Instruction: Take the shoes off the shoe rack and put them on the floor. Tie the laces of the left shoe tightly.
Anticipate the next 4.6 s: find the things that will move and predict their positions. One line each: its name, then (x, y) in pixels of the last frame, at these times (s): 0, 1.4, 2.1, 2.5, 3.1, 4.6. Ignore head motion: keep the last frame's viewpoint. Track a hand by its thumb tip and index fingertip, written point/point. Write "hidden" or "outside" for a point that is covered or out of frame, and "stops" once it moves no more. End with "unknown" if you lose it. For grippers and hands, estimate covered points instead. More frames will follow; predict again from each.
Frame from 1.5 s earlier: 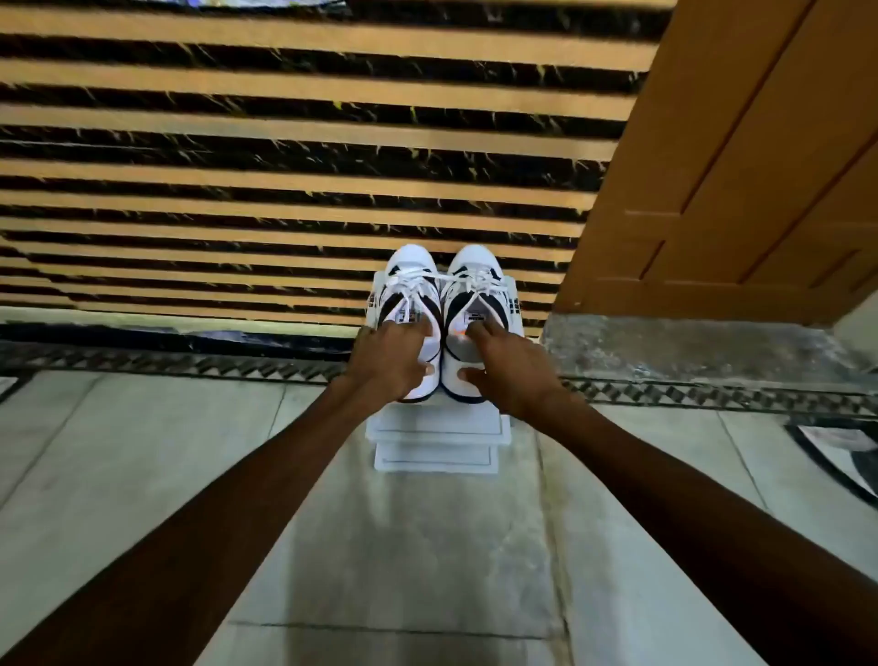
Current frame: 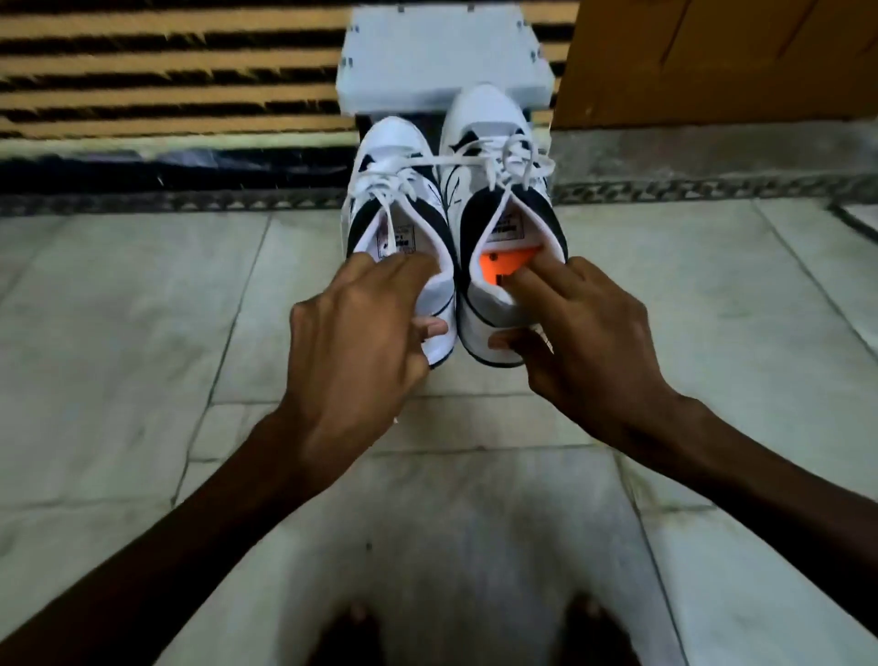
white and black sneaker: (399, 236) (408, 331) (409, 343) stops
white and black sneaker: (499, 222) (467, 324) (475, 326) stops
left hand: (437, 318)/(430, 284) (360, 325)/(360, 308) (394, 358)/(397, 322) (402, 338)/(395, 333) (392, 298)/(395, 304) (413, 314)/(399, 323)
right hand: (516, 334)/(512, 293) (453, 350)/(464, 340) (467, 380)/(462, 330) (431, 327)/(444, 337) (429, 263)/(420, 284) (420, 275)/(424, 291)

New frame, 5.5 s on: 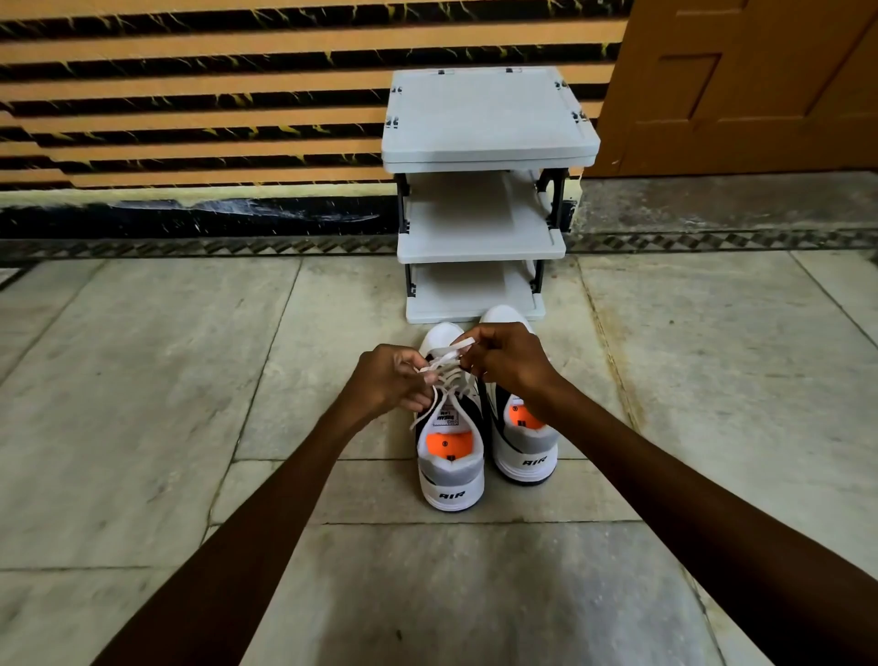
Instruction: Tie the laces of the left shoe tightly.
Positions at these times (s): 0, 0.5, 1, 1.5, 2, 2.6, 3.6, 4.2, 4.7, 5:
left hand: (436, 377)/(433, 378) (415, 331)/(416, 353) (388, 396)/(379, 390) (445, 394)/(438, 395) (435, 390)/(416, 383) (431, 365)/(440, 364) (443, 369)/(438, 340) (451, 384)/(459, 343) (459, 378)/(454, 344) (456, 379)/(455, 349)
right hand: (470, 356)/(455, 351) (476, 343)/(475, 360) (537, 364)/(538, 342) (465, 396)/(460, 397) (462, 392)/(472, 385) (470, 364)/(462, 369) (460, 370)/(450, 364) (458, 373)/(457, 364) (443, 363)/(452, 356) (445, 371)/(463, 356)

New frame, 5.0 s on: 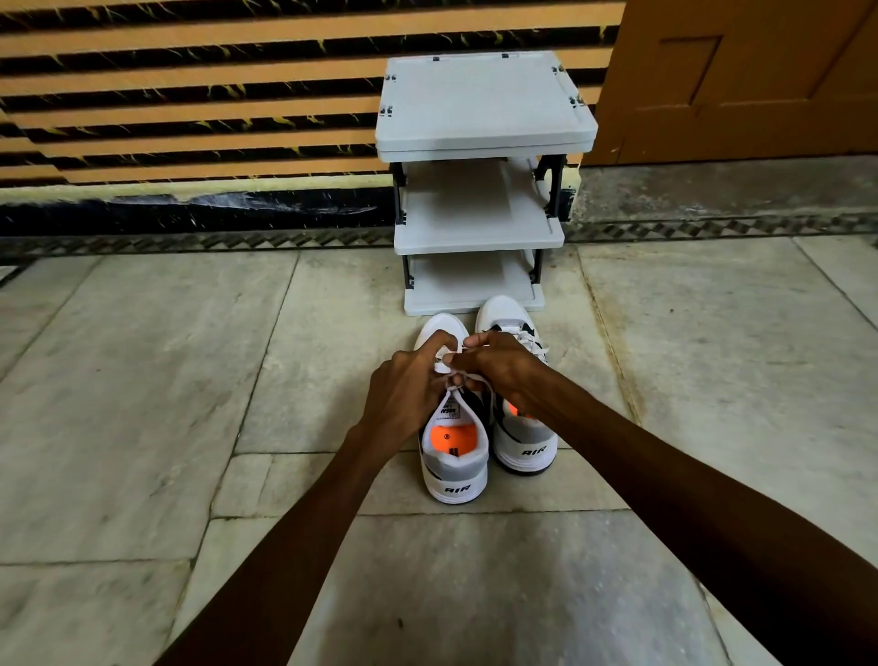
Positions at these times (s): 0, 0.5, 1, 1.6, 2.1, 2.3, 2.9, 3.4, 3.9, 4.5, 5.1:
left hand: (453, 370)/(453, 340) (435, 383)/(439, 343) (431, 356)/(443, 348) (429, 393)/(453, 371) (436, 366)/(444, 368) (423, 367)/(437, 370) (444, 365)/(432, 370) (416, 359)/(409, 366) (437, 366)/(447, 373) (425, 375)/(430, 372) (423, 376)/(432, 359)
right hand: (443, 361)/(461, 346) (450, 375)/(441, 346) (469, 384)/(447, 348) (462, 388)/(453, 366) (461, 385)/(465, 380) (472, 396)/(466, 391) (475, 401)/(467, 395) (468, 420)/(459, 422) (473, 402)/(462, 403) (484, 391)/(476, 387) (483, 389)/(483, 398)

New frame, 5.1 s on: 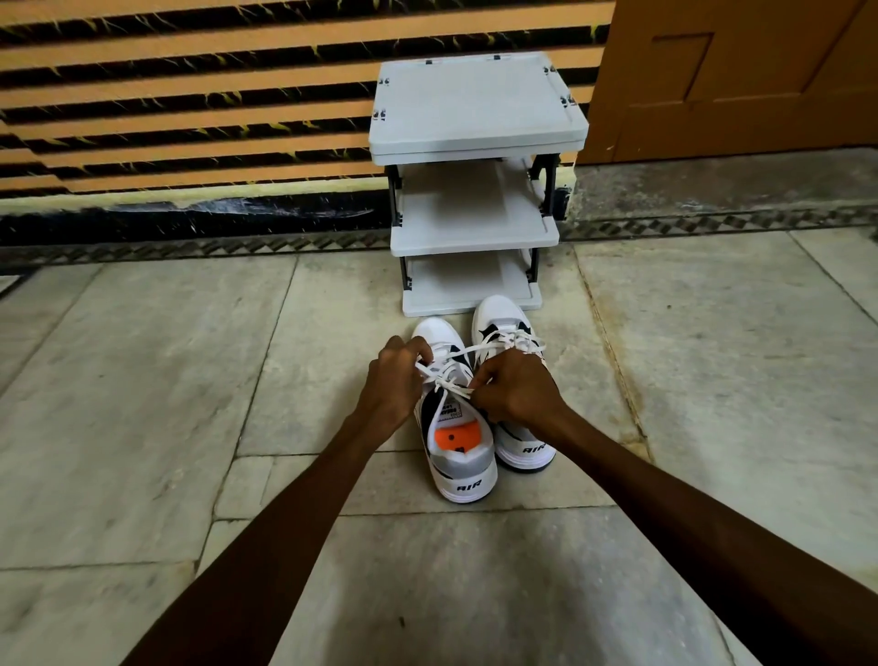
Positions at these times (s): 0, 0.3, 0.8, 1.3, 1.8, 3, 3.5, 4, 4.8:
left hand: (421, 376)/(429, 359) (424, 378)/(431, 355) (397, 372)/(413, 373) (414, 369)/(420, 360) (412, 365)/(414, 360) (411, 362)/(417, 349) (406, 361)/(417, 350) (409, 364)/(403, 342) (455, 423)/(442, 388)
right hand: (480, 388)/(481, 397) (480, 391)/(487, 398) (476, 383)/(492, 401) (480, 376)/(476, 378) (464, 376)/(464, 366) (457, 351)/(458, 375) (451, 369)/(452, 394) (452, 381)/(465, 406) (449, 411)/(461, 389)

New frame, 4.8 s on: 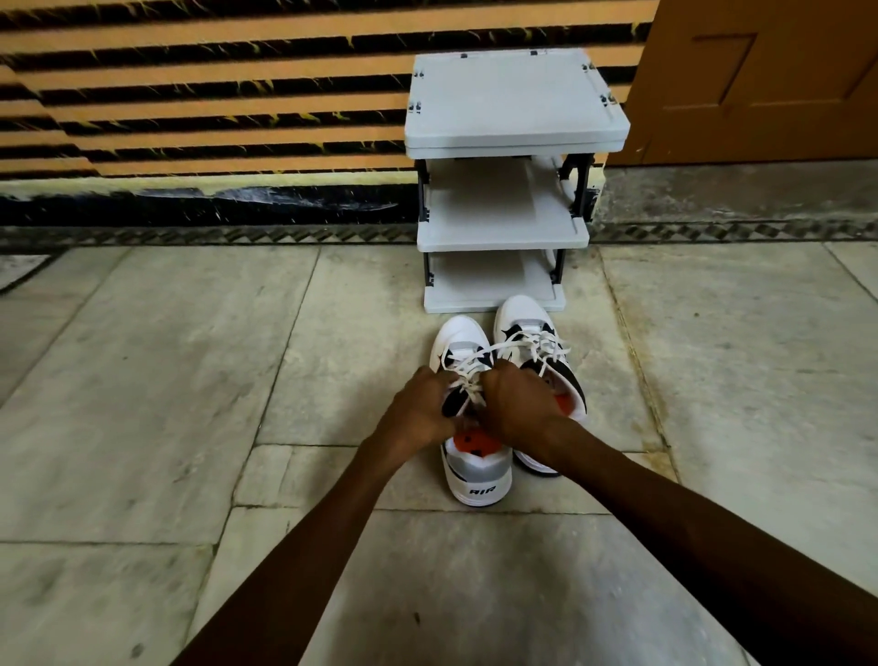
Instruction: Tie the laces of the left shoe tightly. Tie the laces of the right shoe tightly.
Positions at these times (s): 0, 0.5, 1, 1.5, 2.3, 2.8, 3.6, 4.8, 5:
white and black sneaker: (469, 411) (440, 383) stops
white and black sneaker: (538, 384) (538, 384) (539, 384) (542, 407) (551, 421) stops
left hand: (477, 423)/(465, 386) (432, 376)/(429, 359) (518, 360)/(518, 349) (550, 406)/(535, 382) (554, 352)/(551, 368) (531, 337)/(542, 352) (565, 389)/(558, 386) (549, 325)/(544, 345) (537, 334)/(521, 345)
right hand: (473, 410)/(484, 389) (443, 376)/(450, 359) (540, 374)/(550, 345) (570, 400)/(568, 396) (579, 340)/(568, 361) (564, 337)/(560, 369) (562, 361)/(568, 368) (570, 352)/(572, 371) (570, 352)/(572, 371)

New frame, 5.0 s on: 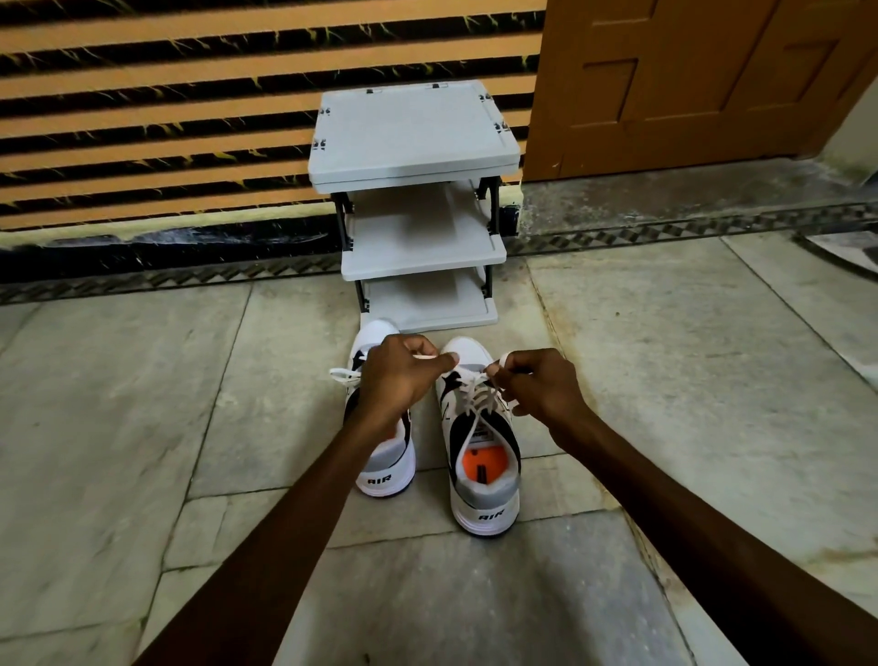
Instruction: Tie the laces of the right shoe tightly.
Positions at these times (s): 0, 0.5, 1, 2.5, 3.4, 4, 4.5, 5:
left hand: (455, 352)/(442, 365) (421, 406)/(426, 386) (452, 420)/(457, 416) (461, 383)/(468, 400) (466, 363)/(473, 357) (456, 401)/(477, 369) (456, 406)/(484, 368) (461, 411)/(485, 376)
right hand: (490, 366)/(495, 384) (526, 401)/(545, 401) (495, 416)/(493, 411) (503, 391)/(494, 404) (496, 348)/(485, 356) (491, 389)/(480, 383) (484, 392)/(474, 378) (476, 393)/(488, 374)

